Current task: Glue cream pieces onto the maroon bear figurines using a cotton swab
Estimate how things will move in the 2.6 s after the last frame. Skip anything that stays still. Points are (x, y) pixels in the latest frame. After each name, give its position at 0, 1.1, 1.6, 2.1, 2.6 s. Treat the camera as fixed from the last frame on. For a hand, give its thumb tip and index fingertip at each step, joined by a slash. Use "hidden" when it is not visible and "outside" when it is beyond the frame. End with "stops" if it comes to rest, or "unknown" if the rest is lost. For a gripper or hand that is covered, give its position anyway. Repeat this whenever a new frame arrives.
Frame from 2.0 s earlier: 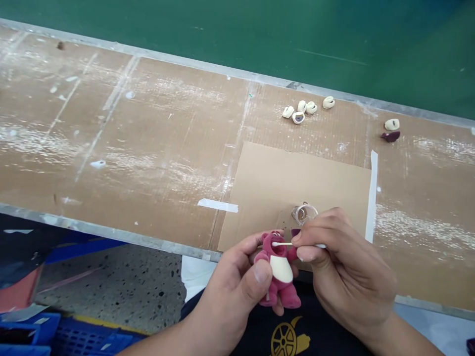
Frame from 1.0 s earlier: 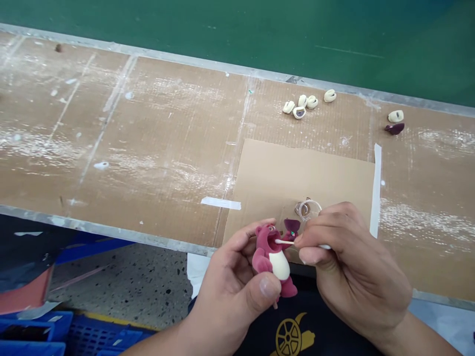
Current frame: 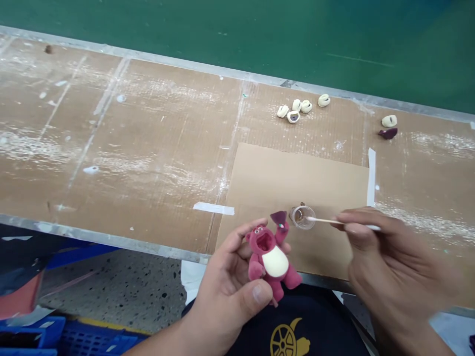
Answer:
maroon bear figurine: (272, 260) (280, 271) (274, 263) (273, 262) (262, 260)
cotton swab: (341, 223) (299, 259) (294, 262) (285, 271) hidden
left hand: (277, 288)/(270, 224) (294, 326)/(266, 229) (290, 304)/(259, 229) (287, 295)/(262, 232) (254, 293)/(260, 213)
right hand: (342, 225)/(342, 224) (313, 266)/(304, 274) (305, 282)/(293, 284) (304, 282)/(291, 292) unknown

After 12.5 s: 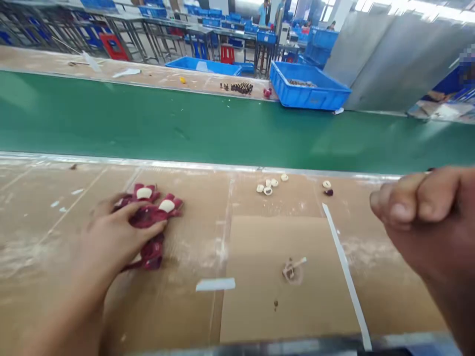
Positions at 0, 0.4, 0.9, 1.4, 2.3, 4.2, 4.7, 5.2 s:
maroon bear figurine: (151, 251) outside outside outside (282, 346) hidden hidden hidden
cotton swab: (297, 264) (297, 264) (297, 264) (297, 264) (302, 271) hidden hidden (311, 269)
left hand: (165, 211)/(147, 206) outside unknown
right hand: (463, 147)/(418, 216) outside/(326, 343) outside (333, 268)/(324, 259) (308, 274)/(300, 271) unknown

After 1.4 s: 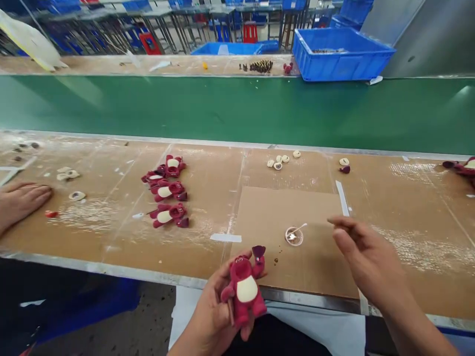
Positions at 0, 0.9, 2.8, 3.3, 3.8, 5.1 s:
maroon bear figurine: (246, 289) (269, 283) hidden hidden hidden (288, 272)
cotton swab: (298, 229) (300, 236) hidden hidden (309, 235) (299, 258)
left hand: (226, 309)/(249, 256) (252, 284)/(275, 254) unknown
right hand: (329, 232)/(323, 226) (304, 238)/(297, 234) unknown

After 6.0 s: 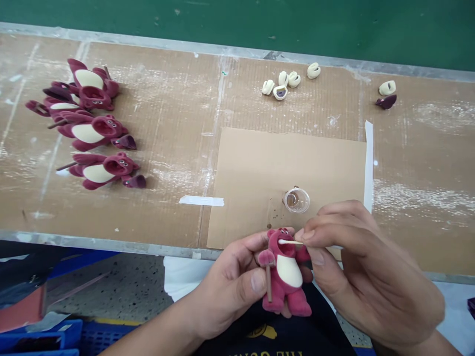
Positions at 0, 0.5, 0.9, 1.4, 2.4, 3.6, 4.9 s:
maroon bear figurine: (287, 270) (288, 273) (255, 269) (278, 257) (276, 260) (266, 263) (263, 269)
cotton swab: (303, 242) (310, 245) (306, 205) (359, 225) (297, 247) (335, 214) (286, 258)
left hand: (267, 266)/(300, 238) (275, 291)/(291, 235) (257, 293)/(251, 232) (288, 282)/(281, 234) (288, 277)/(275, 232) (252, 241)/(290, 276) (244, 244)/(277, 274)
right hand: (310, 243)/(303, 245) (321, 250)/(314, 249) (316, 207)/(306, 202) (345, 222)/(345, 214) (317, 246)/(299, 267) (334, 214)/(328, 216) (306, 249)/(291, 275)

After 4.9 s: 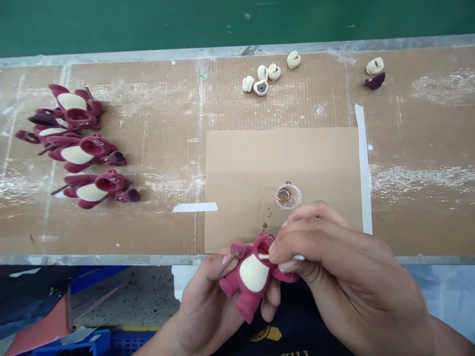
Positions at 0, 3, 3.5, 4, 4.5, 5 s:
maroon bear figurine: (255, 273) hidden hidden (81, 308) (131, 308) (169, 325)
cotton swab: (281, 257) (293, 192) (293, 192) (293, 192) (293, 192) hidden
cream muzzle piece: (248, 84) (248, 84) (243, 111) (242, 114) (232, 121) (190, 275)
right hand: (296, 248)/(276, 279) (227, 100)/(231, 97) (232, 114)/(247, 110) (234, 118)/(241, 114) (227, 112)/(234, 119) (195, 271)/(162, 306)

